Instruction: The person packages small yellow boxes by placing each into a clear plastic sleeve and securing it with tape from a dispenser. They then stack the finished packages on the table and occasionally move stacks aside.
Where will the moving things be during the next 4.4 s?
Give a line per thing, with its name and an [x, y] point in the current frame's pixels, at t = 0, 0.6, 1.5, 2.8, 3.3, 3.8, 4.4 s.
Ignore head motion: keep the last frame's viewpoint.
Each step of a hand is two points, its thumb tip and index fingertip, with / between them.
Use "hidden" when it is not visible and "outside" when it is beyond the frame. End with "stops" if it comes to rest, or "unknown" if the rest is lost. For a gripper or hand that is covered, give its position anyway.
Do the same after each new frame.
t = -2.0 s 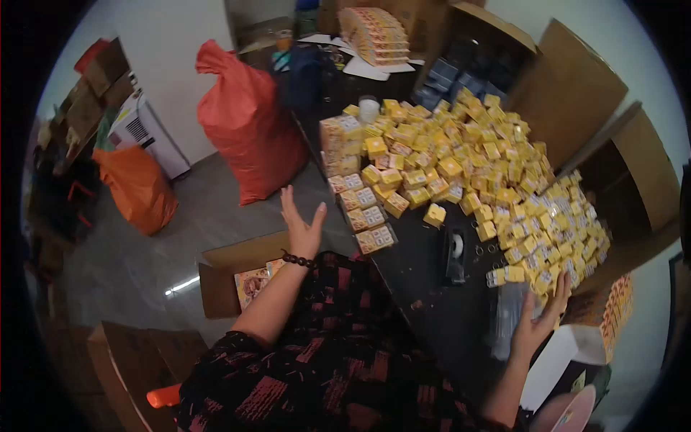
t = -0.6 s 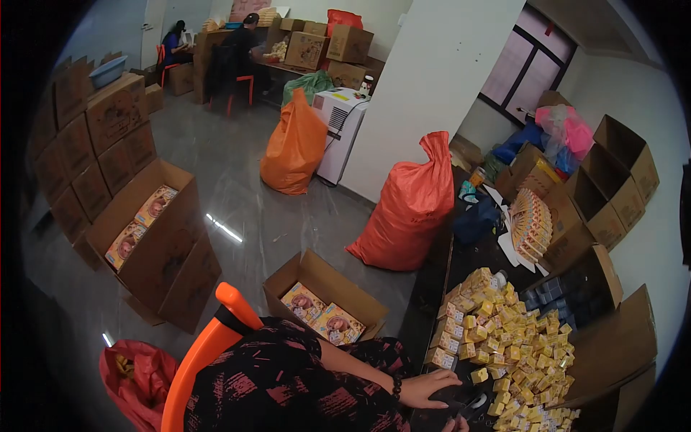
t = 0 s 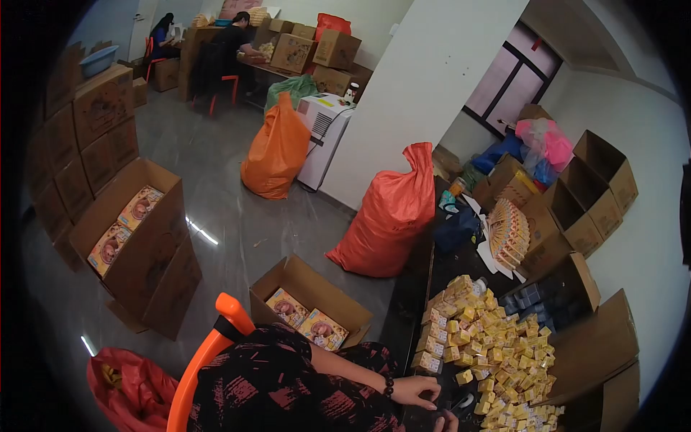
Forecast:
clear plastic sleeve: hidden [421, 428] outside [469, 372] [459, 382] [442, 381] [449, 386]
small yellow box: hidden hidden [495, 406] [454, 404] [481, 403] [451, 391] [442, 393]
left hand: [432, 407]/[429, 400] [415, 429]/[416, 421] [394, 429]/outside [449, 410]/[468, 368] [437, 409]/[460, 376] [433, 394]/[453, 382] [437, 395]/[450, 383]
right hand: [466, 376]/[469, 368] [423, 410]/[424, 402] [484, 408]/[492, 405] [472, 412]/[465, 396] [479, 405]/[494, 400] [452, 397]/[456, 389] [443, 400]/[451, 392]

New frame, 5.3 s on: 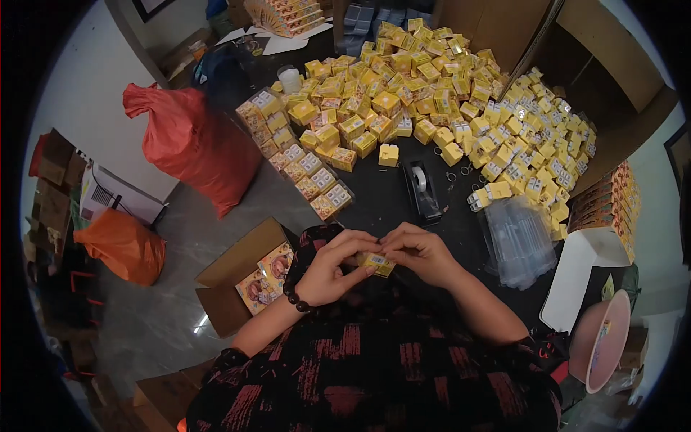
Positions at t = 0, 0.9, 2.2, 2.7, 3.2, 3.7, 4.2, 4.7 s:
clear plastic sleeve: [377, 262] [334, 284] [374, 241] [369, 241] [368, 248] [382, 259] [405, 237] [408, 237]
small yellow box: [377, 265] [334, 287] hidden [371, 264] [367, 265] [379, 274] [398, 249] [401, 246]
yellow keychain toy: hidden hidden [378, 240] [370, 241] [369, 236] [384, 247] [409, 231] [413, 230]
left hand: [370, 271]/[374, 247] [339, 296]/[354, 272] [385, 266]/[387, 209] [362, 219]/[390, 219] [370, 244]/[384, 218] [390, 264]/[401, 234] [413, 221]/[420, 213] [416, 221]/[423, 218]
right hand: [391, 252]/[385, 249] [449, 151]/[452, 144] [396, 244]/[398, 227] [381, 249]/[384, 221] [381, 235]/[384, 226] [397, 241]/[389, 234] [440, 209]/[437, 207] [437, 223]/[435, 224]

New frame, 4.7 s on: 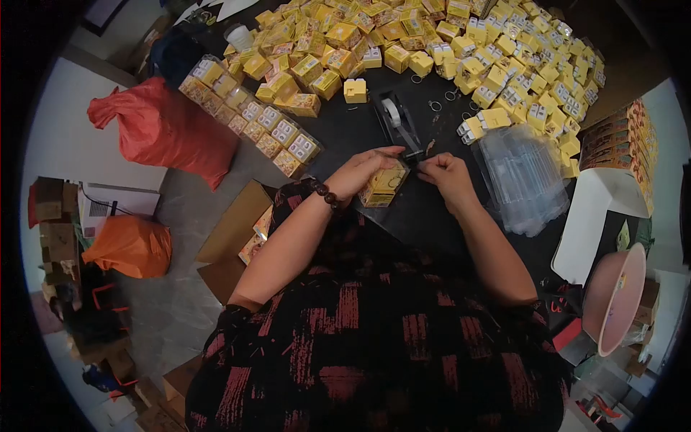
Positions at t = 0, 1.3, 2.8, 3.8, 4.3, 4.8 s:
clear plastic sleeve: [384, 183] [389, 179] [396, 174] [242, 109] stops
small yellow box: [378, 194] [383, 194] [400, 187] [236, 116] stops
yellow keychain toy: [390, 174] [391, 175] [392, 160] [245, 102] stops
left hand: [391, 163]/[401, 158] [398, 189]/[398, 154] [359, 164]/[391, 166] [200, 149]/[171, 139] [194, 202]/[139, 201] [352, 218]/[349, 173]
right hand: [421, 163]/[419, 163] [407, 194]/[412, 207] [396, 207]/[410, 214] [553, 153]/[559, 165] [556, 154]/[566, 161] [410, 124]/[422, 117]

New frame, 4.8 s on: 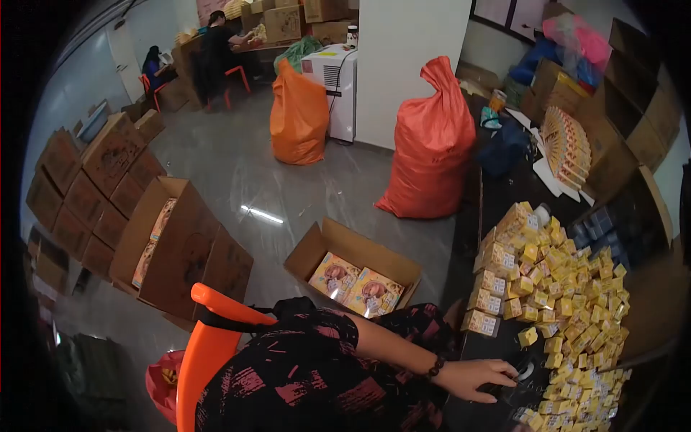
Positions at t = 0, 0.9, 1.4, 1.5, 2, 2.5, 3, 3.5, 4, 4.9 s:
clear plastic sleeve: hidden [459, 416] [453, 421] [460, 419] [502, 353] [499, 351] [507, 368] [491, 375] [478, 373] [470, 350]
small yellow box: hidden hidden hidden hidden [577, 345] [511, 364] [505, 374] [490, 376] [477, 374] [461, 352]
yellow keychain toy: [527, 337] [527, 337] [527, 337] [527, 337] [527, 337] [527, 337] [527, 337] [527, 337] [527, 337] [535, 363]
left hand: [489, 401]/[513, 386] [459, 410]/[460, 404] [442, 413]/[446, 410] [442, 410]/[447, 414] [480, 354]/[497, 340] [489, 366]/[509, 355] [466, 377]/[482, 363] [483, 376]/[500, 353] [474, 373]/[491, 358] [453, 364]/[478, 343]
right hand: [518, 381]/[522, 383] outside/[457, 404] [505, 400]/[526, 385] [555, 373]/[572, 365] [573, 345]/[584, 341] [512, 369]/[521, 360] [505, 384]/[521, 379] [497, 382]/[506, 377] [486, 376]/[487, 368] [541, 373]/[541, 355]

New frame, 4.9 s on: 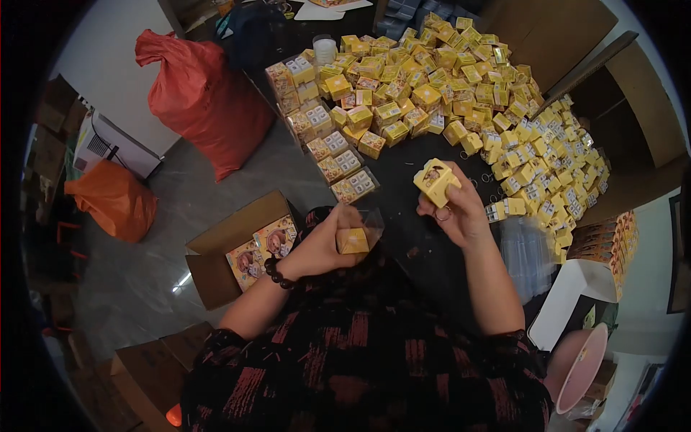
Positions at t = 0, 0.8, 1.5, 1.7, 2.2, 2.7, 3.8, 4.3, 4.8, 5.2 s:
clear plastic sleeve: [358, 230] [400, 242] [399, 270] [403, 268] [403, 271] [428, 237] [432, 249] [430, 235] [428, 231] [415, 232]
small yellow box: [352, 240] [376, 264] [399, 286] [399, 287] [399, 286] [422, 248] [429, 260] [427, 245] [432, 244] [418, 248]
yellow keychain toy: [436, 181] [399, 247] [400, 263] [406, 256] [406, 262] [433, 231] [435, 240] [434, 229] [426, 220] [416, 221]
left hand: [357, 256]/[359, 216] [400, 274]/[412, 224] [396, 252]/[417, 243] [408, 275]/[420, 246] [415, 282]/[424, 251] [439, 226]/[447, 216] [442, 243]/[450, 225] [444, 224]/[448, 218] [422, 202]/[439, 212] [407, 212]/[421, 217]
right hand: [451, 190]/[434, 169] [422, 259]/[422, 252] [407, 272]/[407, 254] [416, 264]/[423, 250] [427, 266]/[421, 255] [455, 217]/[452, 215] [443, 252]/[443, 254] [468, 218]/[465, 219] [445, 255]/[442, 258] [424, 265]/[431, 269]

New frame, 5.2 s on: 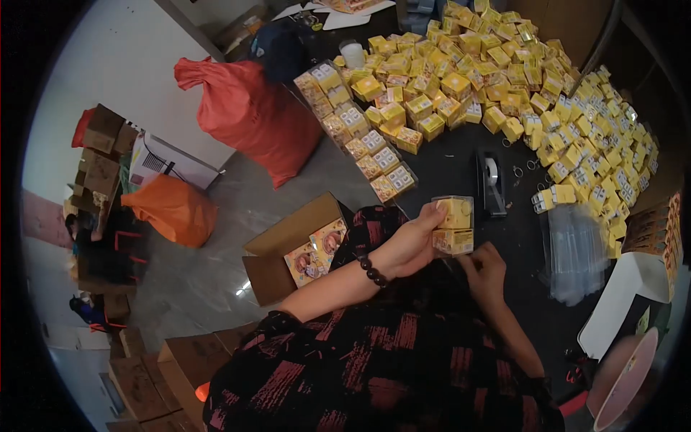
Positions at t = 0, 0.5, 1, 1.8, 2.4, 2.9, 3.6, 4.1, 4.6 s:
clear plastic sleeve: [452, 225] [341, 107] [340, 110] stops
small yellow box: [453, 241] hidden hidden [325, 116] stops
yellow keychain toy: [453, 213] [349, 105] stops
clear plastic sleeve: hidden hidden hidden [480, 243] [434, 245] [436, 277] [384, 149] [389, 188] [407, 202]
small yellow box: hidden hidden hidden hidden hidden hidden [440, 173] [420, 224] [478, 209]
left hand: [438, 202]/[457, 208] [354, 119]/[345, 98] [351, 127]/[339, 103] [477, 255]/[482, 216] [439, 264]/[435, 255] [417, 287]/[428, 277] [407, 212]/[385, 146] [408, 238]/[386, 174] [391, 237]/[389, 202]
right hand: [465, 260]/[472, 264] [592, 238]/[605, 238] [596, 245]/[607, 247] [499, 259]/[504, 252] [447, 263]/[448, 252] [457, 225]/[462, 190] [471, 163]/[452, 148] [413, 246]/[418, 194] [473, 205]/[481, 184]

